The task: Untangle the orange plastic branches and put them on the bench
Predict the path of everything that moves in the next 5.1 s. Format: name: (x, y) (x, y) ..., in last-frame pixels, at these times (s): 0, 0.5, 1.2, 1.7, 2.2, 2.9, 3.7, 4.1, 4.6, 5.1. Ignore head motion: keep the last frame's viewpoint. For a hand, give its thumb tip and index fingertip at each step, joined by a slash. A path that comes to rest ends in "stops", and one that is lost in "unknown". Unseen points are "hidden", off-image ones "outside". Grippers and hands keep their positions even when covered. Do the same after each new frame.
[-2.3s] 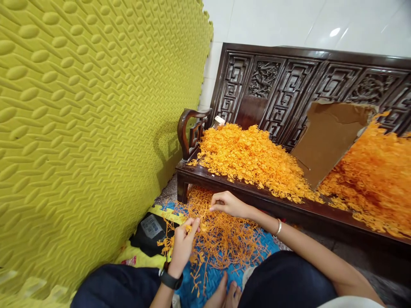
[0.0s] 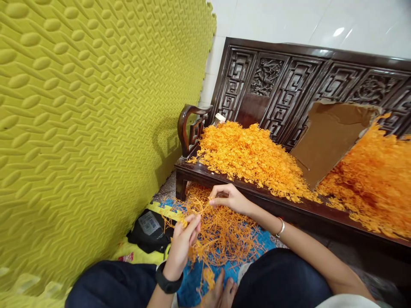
tangled orange plastic branch bunch: (196, 240) (173, 256) (190, 211) (189, 209) (191, 213) (201, 229) (191, 266) (186, 266) (183, 244) (180, 256)
small orange plastic sprig: (209, 202) (331, 143) hidden hidden hidden hidden hidden hidden hidden hidden
small orange plastic sprig: hidden hidden hidden hidden hidden (211, 194) (266, 154) hidden hidden hidden
left hand: (202, 214)/(199, 230) (176, 226)/(175, 243) (189, 201)/(193, 197) (196, 203)/(195, 195) (200, 207)/(200, 208) (208, 206)/(206, 213) (198, 238)/(192, 248) (191, 227)/(185, 236) (179, 209)/(183, 203) (202, 221)/(196, 242)
right hand: (207, 206)/(211, 206) (329, 143)/(350, 145) (227, 174)/(223, 174) (202, 201)/(206, 200) (203, 209)/(206, 207) (212, 192)/(215, 195) (269, 150)/(276, 148) (232, 146)/(235, 140) (205, 177)/(204, 179) (191, 227)/(188, 221)

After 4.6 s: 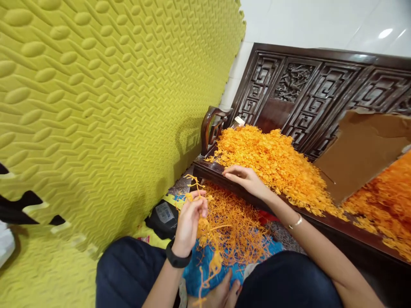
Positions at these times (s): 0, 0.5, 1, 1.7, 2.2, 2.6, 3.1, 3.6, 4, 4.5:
tangled orange plastic branch bunch: (204, 229) (202, 238) (211, 241) (217, 237) (215, 241) (208, 274) (208, 247) (206, 218) (202, 206) (209, 184)
small orange plastic sprig: hidden hidden hidden (227, 186) (224, 189) (293, 139) hidden hidden hidden hidden
left hand: (202, 198)/(205, 194) (222, 212)/(215, 230) (217, 207)/(222, 218) (224, 199)/(227, 211) (221, 202)/(224, 215) (222, 240)/(221, 256) (209, 213)/(212, 217) (186, 191)/(190, 187) (188, 190)/(195, 186) (203, 220)/(194, 189)
right hand: (227, 174)/(224, 176) (213, 215)/(210, 211) (221, 192)/(223, 196) (228, 182)/(229, 186) (222, 187)/(225, 190) (295, 140)/(297, 139) (257, 158)/(258, 149) (228, 180)/(223, 181) (211, 223)/(202, 198) (217, 187)/(212, 186)

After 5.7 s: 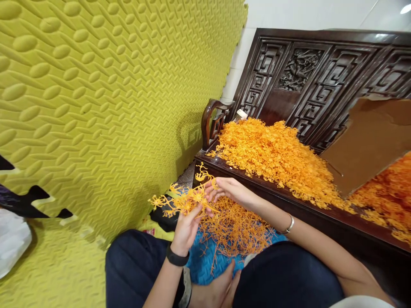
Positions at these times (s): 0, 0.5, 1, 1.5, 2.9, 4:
tangled orange plastic branch bunch: (189, 199) (193, 200) (205, 200) (209, 216) (191, 203) (206, 203)
small orange plastic sprig: hidden hidden (232, 172) (271, 138) hidden hidden
left hand: (203, 205)/(203, 199) (202, 206)/(200, 209) (217, 206)/(214, 212) (220, 225)/(215, 232) (200, 209)/(197, 213) (218, 209)/(213, 217)
right hand: (212, 180)/(204, 189) (223, 176)/(223, 184) (234, 166)/(234, 176) (268, 139)/(269, 136) (220, 203)/(206, 198) (236, 168)/(240, 171)

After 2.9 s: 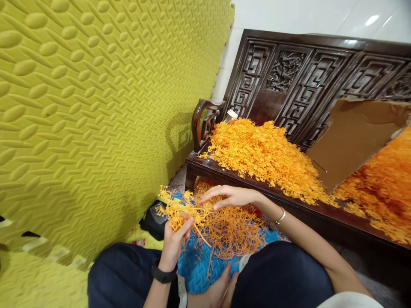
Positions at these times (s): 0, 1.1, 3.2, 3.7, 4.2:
tangled orange plastic branch bunch: (183, 211) (199, 210) hidden hidden (201, 209)
small orange plastic sprig: hidden (230, 178) (280, 168) (271, 162) (308, 136)
left hand: (193, 217)/(190, 221) (212, 216)/(207, 224) unknown
right hand: (214, 210)/(199, 205) (228, 171)/(232, 173) (279, 164)/(280, 165) (268, 160)/(269, 161) (307, 137)/(308, 135)

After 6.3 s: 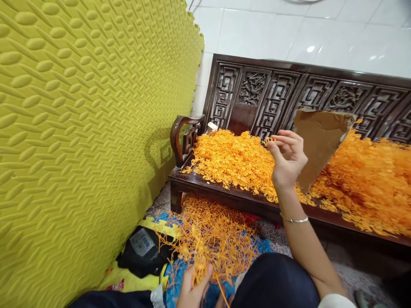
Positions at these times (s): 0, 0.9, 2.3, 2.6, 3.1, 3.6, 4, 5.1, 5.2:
tangled orange plastic branch bunch: (200, 255) (186, 243) (188, 254) (181, 248) (193, 248) (193, 251) (198, 253) (192, 251) (190, 250)
small orange plastic sprig: hidden hidden (266, 134) (223, 172) hidden hidden hidden hidden hidden
small orange plastic sprig: hidden hidden hidden hidden hidden (201, 223) (203, 210) hidden hidden
left hand: (211, 267)/(208, 270) (195, 255)/(187, 267) (197, 263)/(187, 281) (187, 253)/(179, 274) (197, 259)/(201, 261) (195, 259)/(199, 261) (205, 258)/(198, 273) (200, 261)/(188, 277) (197, 256)/(186, 273)
right hand: (270, 143)/(273, 138) (196, 214)/(182, 205) (268, 139)/(268, 130) (224, 179)/(219, 170) (193, 224)/(189, 220) (198, 226)/(200, 225) (201, 210)/(203, 209) (235, 157)/(240, 140) (228, 169)/(229, 154)

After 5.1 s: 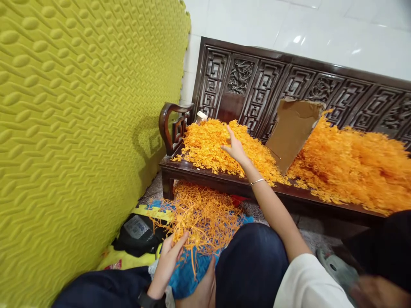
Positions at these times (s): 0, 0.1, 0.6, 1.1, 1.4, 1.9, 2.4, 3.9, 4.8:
tangled orange plastic branch bunch: (184, 226) (182, 225) (177, 219) (176, 219) (189, 225) (194, 227) hidden (183, 217) (169, 215)
small orange plastic sprig: hidden hidden hidden hidden (198, 184) (209, 176) hidden hidden hidden
left hand: (191, 232)/(181, 247) (188, 228)/(179, 243) (184, 222)/(182, 232) (180, 222)/(176, 236) (193, 231)/(187, 247) (195, 240)/(195, 242) unknown
right hand: (222, 143)/(226, 128) (216, 155)/(217, 142) (192, 195)/(185, 187) (185, 200)/(187, 197) (198, 182)/(199, 184) (216, 165)/(214, 169) (217, 146)/(220, 136) (194, 177)/(197, 178) (191, 184)/(188, 186)

